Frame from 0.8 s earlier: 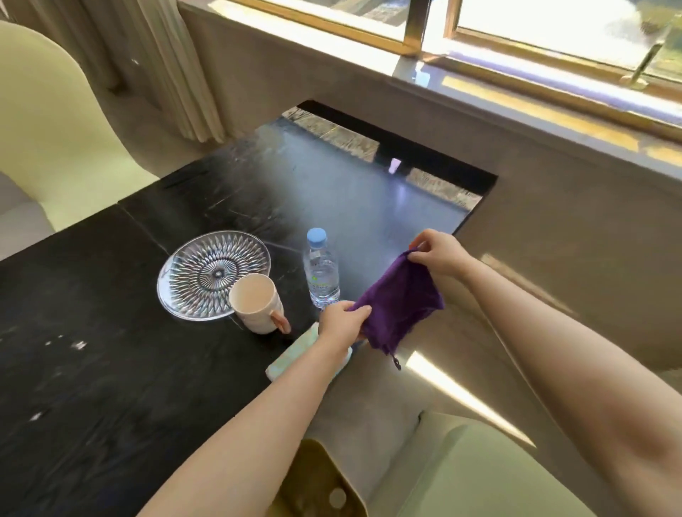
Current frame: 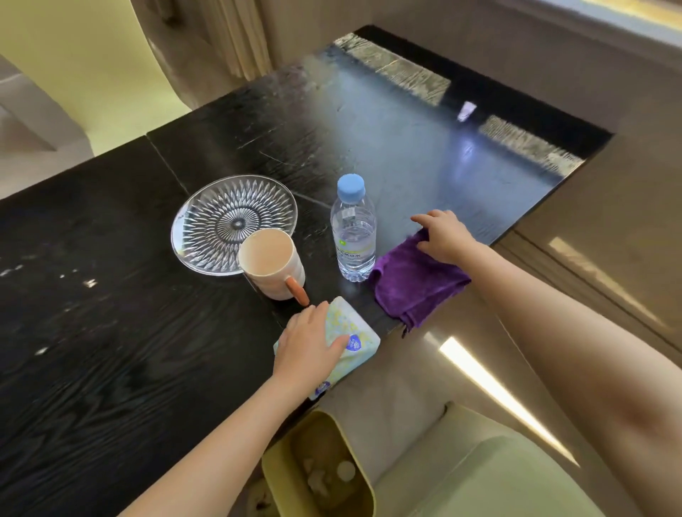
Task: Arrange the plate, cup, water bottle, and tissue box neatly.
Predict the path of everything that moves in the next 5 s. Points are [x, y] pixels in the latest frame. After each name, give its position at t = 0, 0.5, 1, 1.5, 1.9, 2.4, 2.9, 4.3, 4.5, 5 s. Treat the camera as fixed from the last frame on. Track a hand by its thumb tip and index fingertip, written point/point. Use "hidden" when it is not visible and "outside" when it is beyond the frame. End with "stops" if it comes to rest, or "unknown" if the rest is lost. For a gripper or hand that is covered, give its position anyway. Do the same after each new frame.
purple cloth: [416, 281] [393, 276] stops
pale green tissue pack: [336, 343] [327, 347] [198, 371] outside outside outside outside outside stops
clear water bottle with blue cap: [354, 231] [348, 235] [273, 187] outside outside outside outside outside stops
left hand: [348, 330]/[326, 296] [339, 354]/[316, 307] [229, 359]/[201, 305] outside outside outside outside [126, 252]/[124, 257] [167, 259]/[165, 258] [198, 257]/[200, 256]
right hand: [420, 243]/[414, 215] [341, 258]/[349, 224] [259, 216]/[276, 175] outside outside outside outside [219, 235]/[253, 226] [271, 278]/[297, 252] [293, 285]/[309, 298]

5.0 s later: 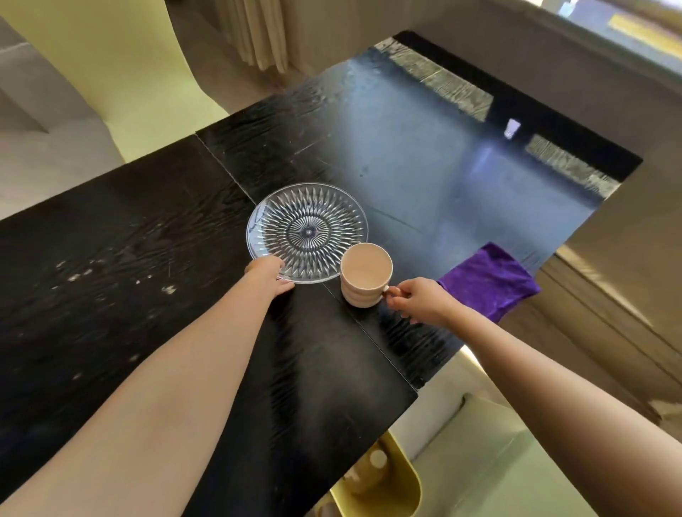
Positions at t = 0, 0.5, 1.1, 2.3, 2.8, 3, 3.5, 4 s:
cream mug with orange handle: [365, 275] [358, 272] [191, 292] outside stops
patterned glass plate: [308, 232] [289, 229] [58, 199] outside outside outside [153, 346] [159, 352]
left hand: [284, 268]/[278, 265] [254, 273]/[257, 260] outside outside outside outside [76, 457]/[61, 441] [98, 454]/[79, 443]
right hand: [388, 298]/[399, 310] [386, 284]/[388, 293] [230, 297]/[235, 306] outside outside outside [176, 336]/[177, 338] [195, 347]/[200, 335]

